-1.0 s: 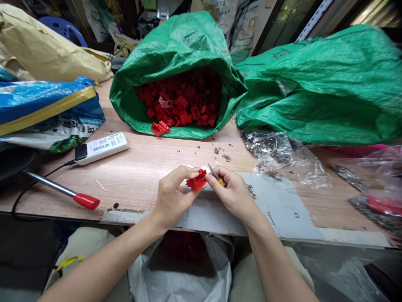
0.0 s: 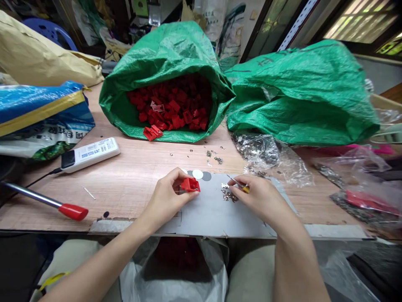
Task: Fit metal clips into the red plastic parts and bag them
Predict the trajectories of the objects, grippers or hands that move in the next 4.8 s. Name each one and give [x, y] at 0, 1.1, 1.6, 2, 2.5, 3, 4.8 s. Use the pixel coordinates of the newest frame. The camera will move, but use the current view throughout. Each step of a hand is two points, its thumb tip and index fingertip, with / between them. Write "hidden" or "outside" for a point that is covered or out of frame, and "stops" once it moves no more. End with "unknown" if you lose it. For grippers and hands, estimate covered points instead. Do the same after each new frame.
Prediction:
small yellow-handled screwdriver: [241, 185] [210, 185] [213, 182] [215, 189] [213, 191] [212, 189] hidden
right hand: [232, 186]/[229, 189] [202, 187]/[203, 195] [204, 183]/[203, 182] [206, 192]/[201, 192] [205, 192]/[201, 196] [203, 189]/[201, 193] unknown

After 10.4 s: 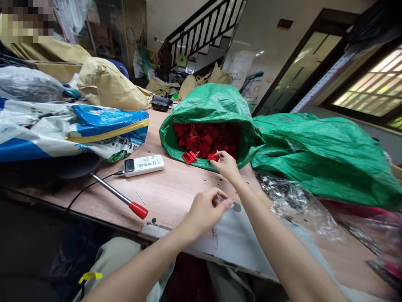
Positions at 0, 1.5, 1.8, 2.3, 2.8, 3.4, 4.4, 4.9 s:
red plastic part: [213, 157] [223, 209] [223, 210] [225, 204] [222, 205] [221, 205] [225, 207] [228, 206]
small yellow-handled screwdriver: [219, 155] [254, 196] [250, 197] [253, 202] [244, 204] [241, 205] [243, 205] [247, 206]
left hand: [232, 200]/[229, 199] [229, 217]/[227, 208] [229, 217]/[227, 208] [235, 213]/[223, 203] [233, 212]/[224, 205] [231, 210]/[225, 205] [234, 214]/[228, 207] [234, 215]/[228, 204]
right hand: [213, 160]/[215, 157] [245, 196]/[242, 196] [243, 197]/[239, 196] [240, 198]/[235, 197] [233, 202]/[230, 201] [230, 203]/[228, 204] [230, 202]/[235, 211] [236, 206]/[233, 209]

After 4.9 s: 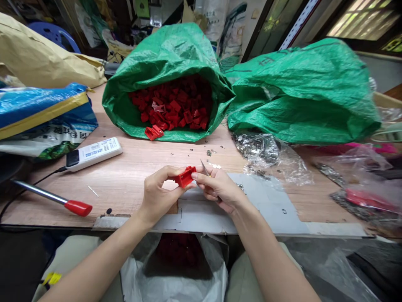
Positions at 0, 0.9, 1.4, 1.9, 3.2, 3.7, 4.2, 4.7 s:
red plastic part: [185, 176] [192, 180] [192, 181] [194, 187] [192, 181] stops
small yellow-handled screwdriver: [206, 171] [233, 179] [218, 177] [214, 176] [213, 176] [212, 175] [214, 187] [211, 184]
left hand: [193, 184]/[185, 175] [197, 188]/[196, 178] [197, 188]/[195, 177] [198, 193]/[202, 183] [197, 189]/[199, 179] stops
right hand: [191, 175]/[194, 178] [228, 186]/[226, 188] [206, 183]/[208, 185] [200, 185]/[210, 183] [199, 180]/[205, 181] [199, 179]/[204, 180] [209, 185]/[206, 193] [205, 183]/[201, 189]

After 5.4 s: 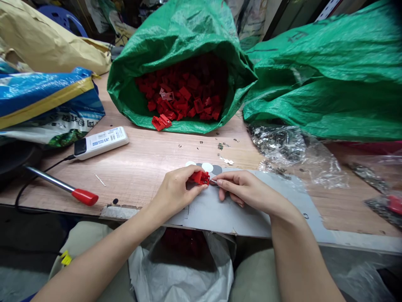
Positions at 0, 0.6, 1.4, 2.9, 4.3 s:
right hand: [214, 180]/[210, 187] [213, 181]/[213, 191] [212, 178]/[212, 189] [213, 182]/[209, 187] [253, 172]/[236, 185]

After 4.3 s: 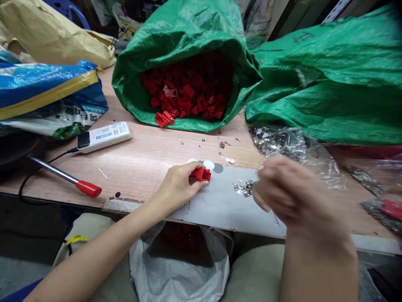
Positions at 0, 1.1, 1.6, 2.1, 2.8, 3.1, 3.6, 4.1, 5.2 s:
red plastic part: [202, 174] [202, 175] [201, 175] [195, 162] [196, 165] [196, 164] hidden hidden hidden
red plastic part: [162, 120] [162, 120] [162, 120] [162, 120] [162, 120] [162, 120] [162, 120] [160, 121] [192, 161]
small yellow-handled screwdriver: hidden hidden hidden hidden [223, 182] [224, 181] [219, 174] hidden [234, 137]
left hand: [205, 181]/[207, 172] [206, 182]/[207, 174] [206, 183]/[207, 173] [196, 154]/[197, 162] [192, 159]/[197, 169] [193, 156]/[195, 169] [196, 250]/[201, 240] [193, 163]/[194, 163] [207, 168]/[193, 160]

